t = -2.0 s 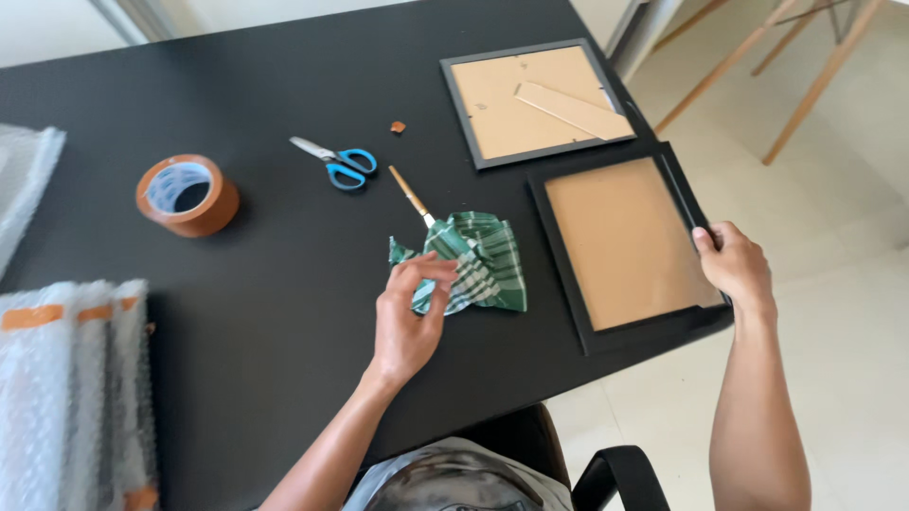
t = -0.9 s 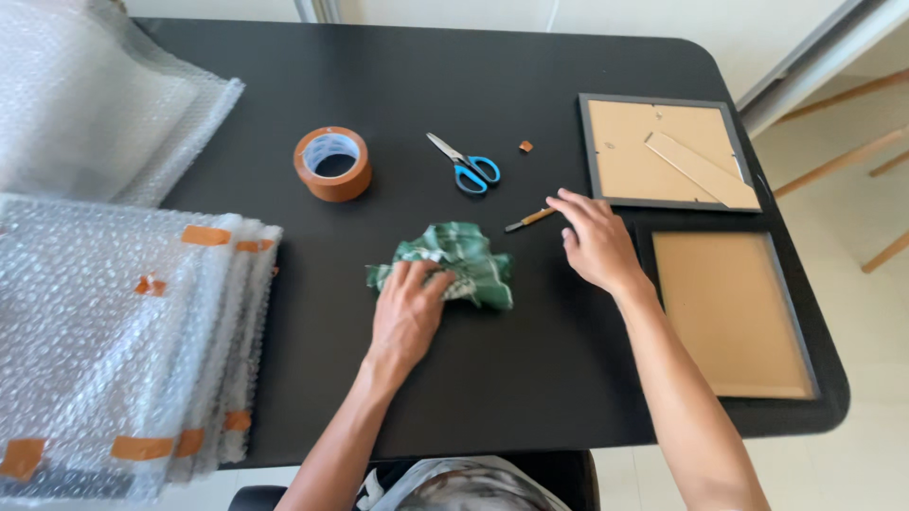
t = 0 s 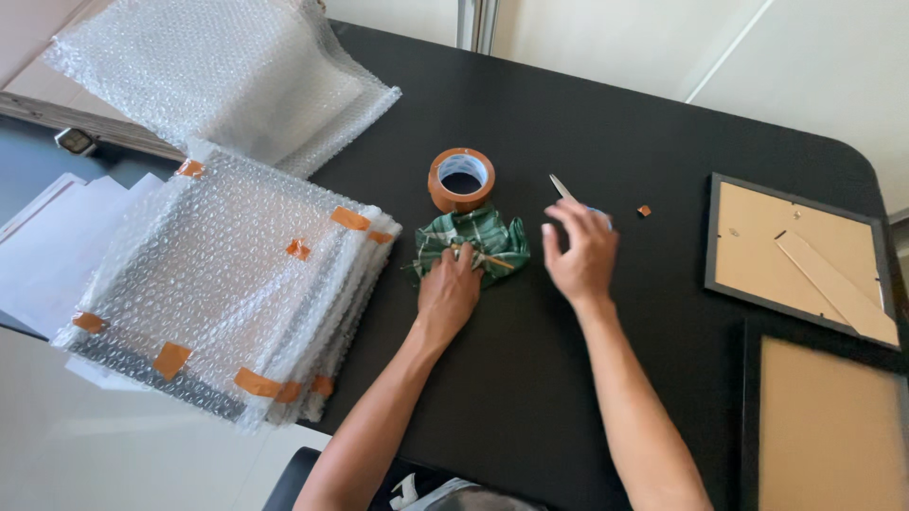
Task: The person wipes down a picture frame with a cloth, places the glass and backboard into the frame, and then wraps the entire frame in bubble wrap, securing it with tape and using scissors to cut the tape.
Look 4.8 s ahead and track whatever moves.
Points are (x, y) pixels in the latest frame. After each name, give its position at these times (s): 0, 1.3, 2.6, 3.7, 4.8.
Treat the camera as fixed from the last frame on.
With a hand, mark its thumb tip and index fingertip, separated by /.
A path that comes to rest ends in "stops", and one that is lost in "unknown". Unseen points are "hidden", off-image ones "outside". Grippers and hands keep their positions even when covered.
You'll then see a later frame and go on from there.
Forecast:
green plaid cloth: (472, 246) (386, 178) stops
blue-handled scissors: (574, 203) (424, 142) hidden hidden (425, 152)
roll of brown tape: (462, 179) (361, 111) (363, 125) stops
long bubble wrap sheet: (206, 74) (206, 74) (187, 23) (552, 252) (555, 292)
left hand: (482, 275)/(467, 251) (403, 124)/(376, 100) (273, 60)/(221, 16) (518, 132)/(510, 140) (510, 313)/(504, 288)
right hand: (546, 225)/(547, 211) (431, 131)/(431, 89) outside unknown

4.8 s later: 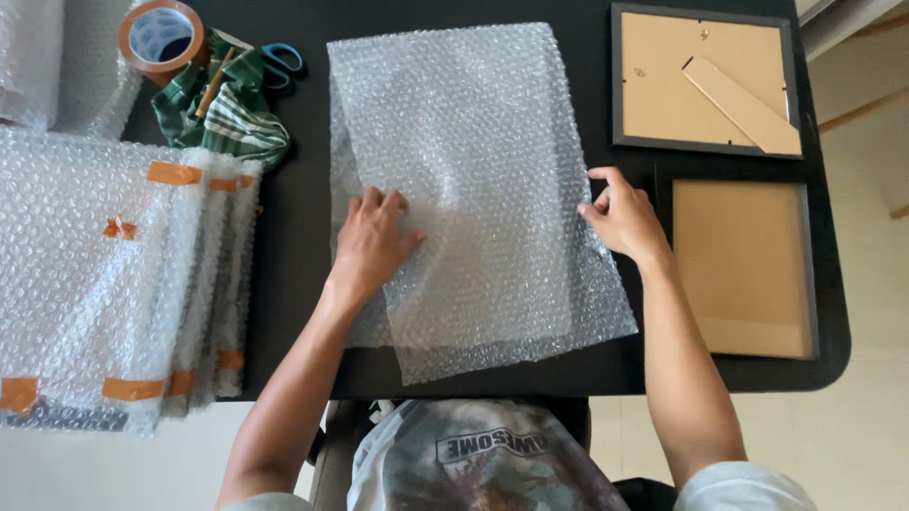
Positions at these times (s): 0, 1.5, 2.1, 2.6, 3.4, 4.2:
long bubble wrap sheet: (462, 199) (462, 155) (475, 179) (472, 181) (476, 148) (476, 148)
dark grey picture frame: (736, 264) (736, 264) (736, 264) (736, 264) (722, 270) (862, 236)
left hand: (415, 237)/(401, 211) (436, 261)/(427, 216) (453, 255)/(441, 207) (453, 264)/(442, 215) (663, 273)/(637, 254) (665, 220)/(651, 197)
right hand: (583, 209)/(593, 173) (497, 260)/(495, 238) (490, 288)/(504, 240) (502, 287)/(515, 242) (799, 342)/(818, 335) outside

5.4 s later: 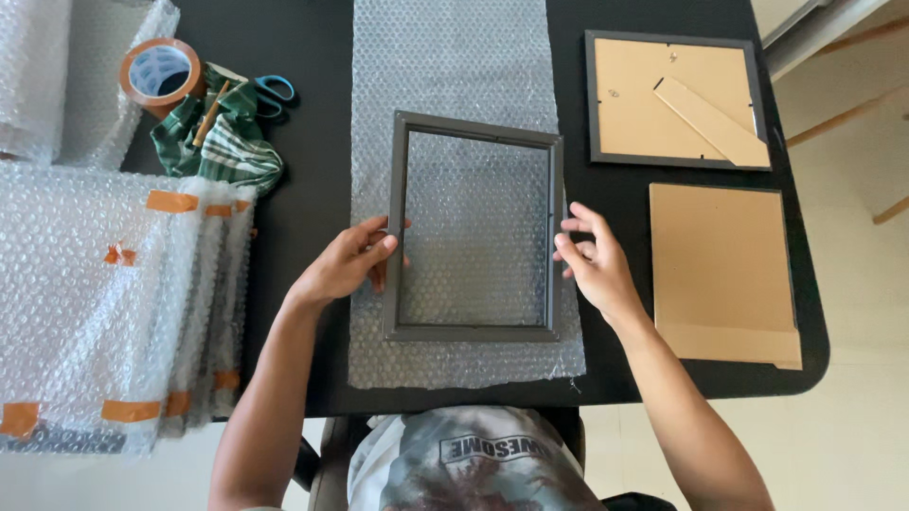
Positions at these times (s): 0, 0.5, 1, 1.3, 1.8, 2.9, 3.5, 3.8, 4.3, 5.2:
dark grey picture frame: (474, 227) (466, 211) (460, 220) stops
clear glass pane: (723, 273) (723, 273) (723, 273) (723, 273) (723, 273) (723, 273) (701, 273) (701, 277) (724, 277) (528, 232)
left hand: (394, 239)/(404, 221) (387, 232)/(380, 220) (386, 233)/(374, 222) (386, 236)/(375, 218) (386, 239)/(374, 217) (580, 286)/(568, 241) (691, 286)/(649, 251) (688, 284)/(645, 252) (660, 277)/(643, 261) (453, 237)/(442, 219)
right hand: (561, 239)/(575, 210) (537, 232)/(553, 207) (532, 241)/(545, 213) (533, 242)/(545, 214) (533, 244)/(544, 214) (713, 278)/(743, 259) (770, 297)/(781, 301) (765, 310)/(778, 311) (758, 302)/(788, 308) (591, 258)/(590, 236)

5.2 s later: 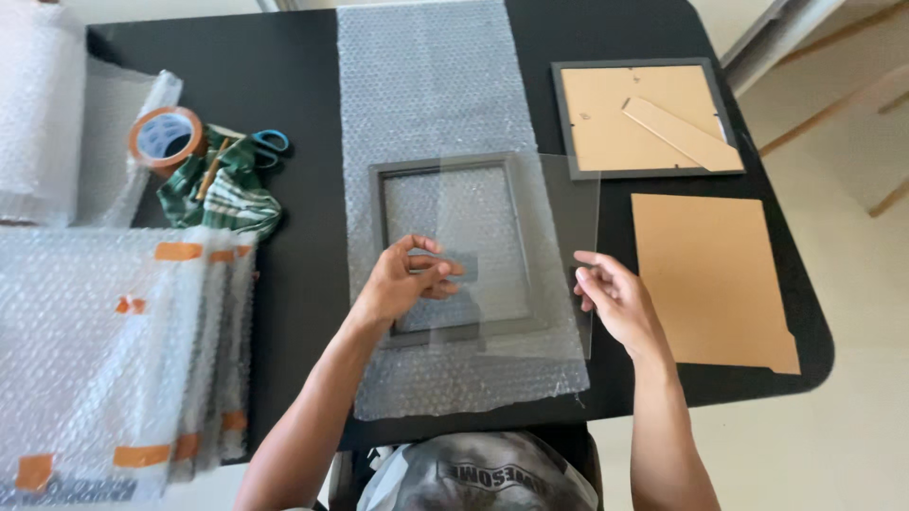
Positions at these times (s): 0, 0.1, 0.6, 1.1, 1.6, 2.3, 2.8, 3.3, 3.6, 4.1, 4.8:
clear glass pane: (517, 255) (476, 252) (452, 249) (451, 250) (448, 252) (491, 238) (491, 238) (491, 238) (491, 238) (491, 238) hidden
brown backboard with stand: (710, 281) (710, 281) (710, 281) (710, 281) (710, 281) (710, 281) (705, 280) (732, 285) (711, 263) (517, 256) (445, 255)
left hand: (447, 267)/(437, 251) (421, 267)/(408, 253) (400, 264)/(388, 253) (398, 260)/(386, 252) (398, 266)/(387, 255) (561, 290)/(554, 264) (667, 297)/(662, 270) (653, 285)/(656, 272) (681, 263)/(680, 259) (462, 225)/(483, 235) (379, 246)/(380, 242)
right hand: (582, 275)/(579, 254) (553, 266)/(550, 249) (519, 243)/(526, 230) (511, 246)/(526, 227) (502, 255)/(522, 229) (593, 269)/(623, 244) (766, 318)/(785, 323) (815, 339)/(817, 326) (741, 343)/(747, 326) (557, 334)/(594, 283) (519, 287)/(523, 260)

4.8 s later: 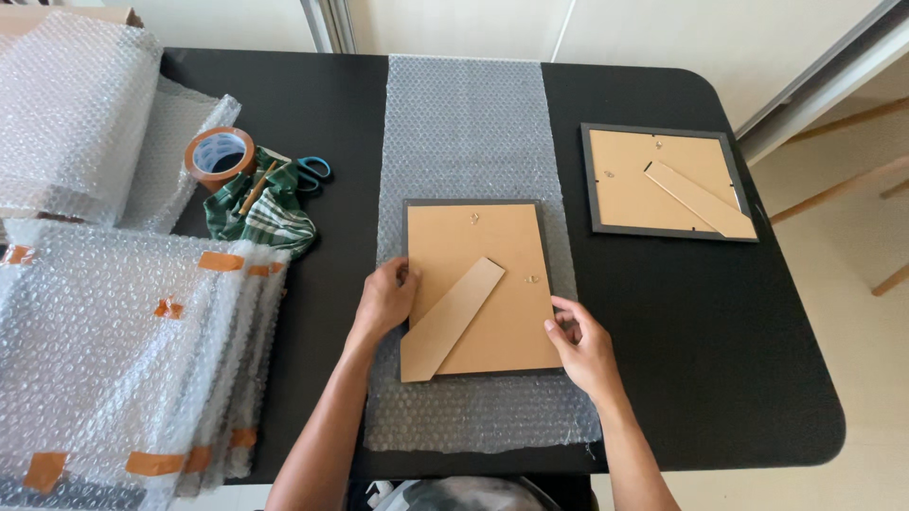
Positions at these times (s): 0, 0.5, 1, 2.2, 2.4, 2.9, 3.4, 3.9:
long bubble wrap sheet: (473, 227) (473, 227) (473, 227) (475, 283) (474, 280) (473, 264) (476, 247) (478, 217)
dark grey picture frame: (479, 287) (479, 287) (479, 287) (479, 287) (479, 287) (479, 287) (479, 287) (484, 310)
brown backboard with stand: (477, 290) (479, 285) (479, 279) (477, 304) stops
left hand: (416, 275)/(416, 270) (418, 269)/(412, 255) (416, 274)/(405, 257) (465, 447)/(452, 449) (454, 383)/(449, 381) (450, 357)/(445, 347) (453, 330)/(444, 284) (439, 289)/(394, 248)
right hand: (546, 328)/(551, 302) (546, 322)/(554, 302) (555, 322)/(562, 297) (525, 446)/(523, 448) (514, 379)/(515, 377) (513, 359)/(514, 356) (495, 358)/(495, 347) (496, 357)/(496, 348)

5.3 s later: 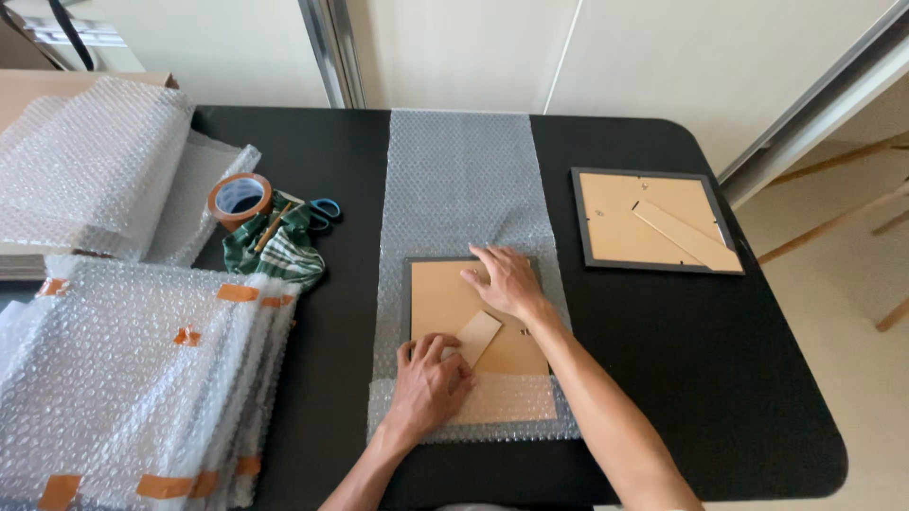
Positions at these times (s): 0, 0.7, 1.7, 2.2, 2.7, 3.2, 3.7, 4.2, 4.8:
long bubble wrap sheet: (466, 255) (469, 254) (470, 257) (467, 285) (469, 297) (469, 303) (470, 299) (470, 262) (469, 266)
dark grey picture frame: (477, 343) (473, 339) (473, 339) (473, 339) (473, 339) (473, 337) (474, 338) (484, 348) (495, 353)
left hand: (473, 381)/(461, 379) (468, 385)/(459, 380) (463, 392)/(454, 385) (399, 452)/(409, 425) (399, 450)/(409, 410) (393, 450)/(388, 386) (389, 440)/(406, 397) (391, 438)/(410, 400) (385, 408)/(404, 369)
right hand: (465, 271)/(473, 245) (493, 409)/(496, 402) (490, 409)/(493, 398) (507, 428)/(507, 409) (545, 447)/(544, 394) (543, 449)/(565, 376) (561, 428)/(549, 392) (587, 413)/(568, 390) (599, 408)/(583, 363)

